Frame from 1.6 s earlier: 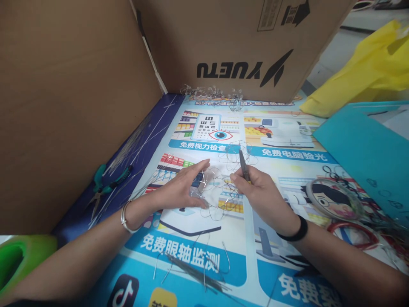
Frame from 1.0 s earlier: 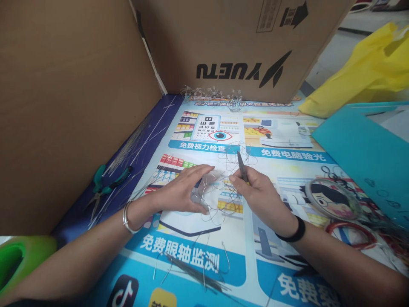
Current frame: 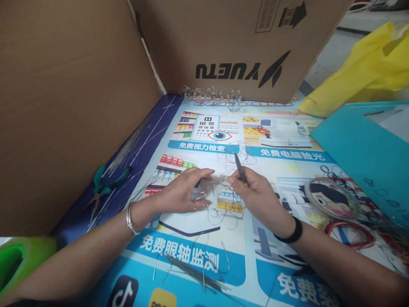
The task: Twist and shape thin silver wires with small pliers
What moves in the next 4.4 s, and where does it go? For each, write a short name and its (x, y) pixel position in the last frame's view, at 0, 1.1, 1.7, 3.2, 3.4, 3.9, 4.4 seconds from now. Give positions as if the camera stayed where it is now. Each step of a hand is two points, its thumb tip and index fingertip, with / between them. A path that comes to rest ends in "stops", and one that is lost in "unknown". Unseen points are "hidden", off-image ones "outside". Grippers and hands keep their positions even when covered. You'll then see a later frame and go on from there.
left hand: (209, 207)/(216, 173) (218, 222)/(218, 175) (222, 229)/(217, 174) (217, 215)/(216, 167) (215, 211)/(214, 167) stops

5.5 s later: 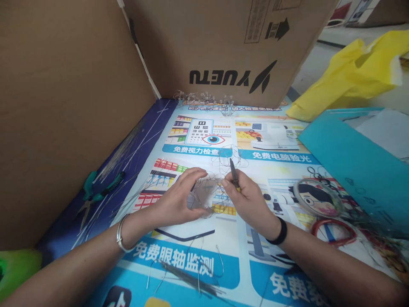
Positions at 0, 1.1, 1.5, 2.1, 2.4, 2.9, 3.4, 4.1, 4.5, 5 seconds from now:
small dark pliers with yellow handles: (235, 175) (233, 177) (230, 180) (230, 186) (231, 187) (240, 180) (238, 178) (234, 176) (233, 177) (230, 177)
looped silver wire piece: (210, 194) (212, 194) (211, 197) (211, 204) (213, 208) (216, 200) (215, 201) (209, 192) (212, 194) (213, 199)
left hand: (209, 214)/(210, 175) (200, 198)/(202, 170) (206, 176)/(210, 175) (204, 192)/(203, 198) (206, 194)/(213, 198) (213, 185)/(207, 190) (216, 190)/(215, 194) (195, 179)/(194, 179) (202, 191)/(207, 193) (202, 193)/(197, 199)
right hand: (225, 180)/(227, 185) (223, 181)/(225, 186) (220, 184)/(223, 188) (219, 188)/(223, 193) (220, 189)/(223, 192) (228, 180)/(229, 185) (228, 178)/(231, 184) (225, 179)/(228, 183) stops

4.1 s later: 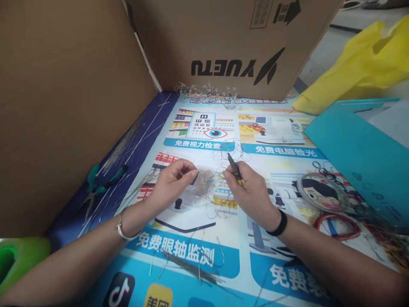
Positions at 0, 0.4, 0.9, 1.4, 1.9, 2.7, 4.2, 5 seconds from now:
small dark pliers with yellow handles: (236, 170) (235, 171) (232, 171) (230, 172) (229, 174) stops
looped silver wire piece: (210, 186) (214, 188) (215, 192) (216, 193) (213, 191) (207, 189) stops
left hand: (197, 172)/(196, 172) (203, 185)/(209, 187) (203, 187)/(198, 193) (207, 186)/(207, 190) (203, 186)/(198, 193) (194, 181)/(193, 188) (192, 179)/(191, 184) (191, 179)/(190, 183)

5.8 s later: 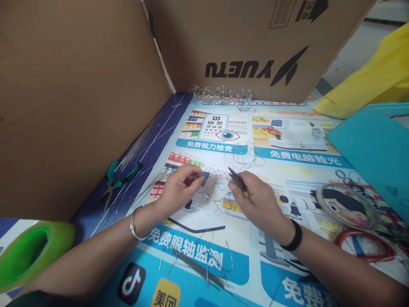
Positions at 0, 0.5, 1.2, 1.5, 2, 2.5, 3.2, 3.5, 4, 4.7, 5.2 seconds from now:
left hand: (201, 178)/(202, 176) (201, 177)/(206, 176) (209, 182)/(205, 189) (206, 182)/(201, 191) (212, 178)/(207, 184) (215, 171)/(213, 176) (216, 171)/(216, 175) (216, 172)/(214, 174) (210, 175)/(209, 180) (204, 177)/(205, 184) (207, 176)/(206, 182)

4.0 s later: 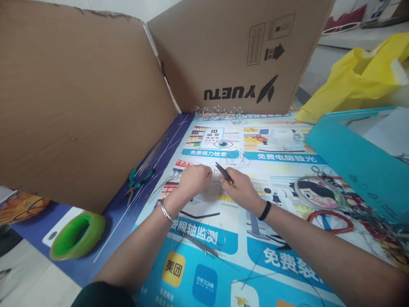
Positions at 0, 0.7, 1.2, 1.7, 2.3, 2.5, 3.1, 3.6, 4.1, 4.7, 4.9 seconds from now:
left hand: (208, 174)/(208, 178) (203, 175)/(204, 181) (205, 175)/(205, 180) (206, 176)/(205, 181) (208, 177)/(207, 183) (209, 179)/(208, 186) (209, 174)/(211, 176) (206, 180)/(206, 178) (204, 181)/(210, 177) (201, 184)/(204, 187) (201, 185)/(205, 187)

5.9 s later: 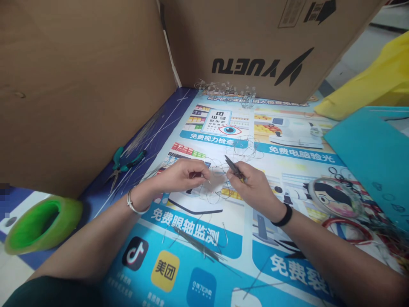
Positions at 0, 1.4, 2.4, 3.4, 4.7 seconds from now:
small dark pliers with yellow handles: (235, 169) (234, 170) (233, 171) (232, 175) (232, 176)
left hand: (205, 180)/(209, 182) (203, 182)/(207, 186) (203, 176)/(210, 179) (200, 175)/(211, 171) (201, 176)/(211, 172)
right hand: (231, 174)/(231, 177) (230, 175)/(231, 178) (228, 177)/(229, 178) (225, 181)/(226, 183) (224, 183)/(226, 185)

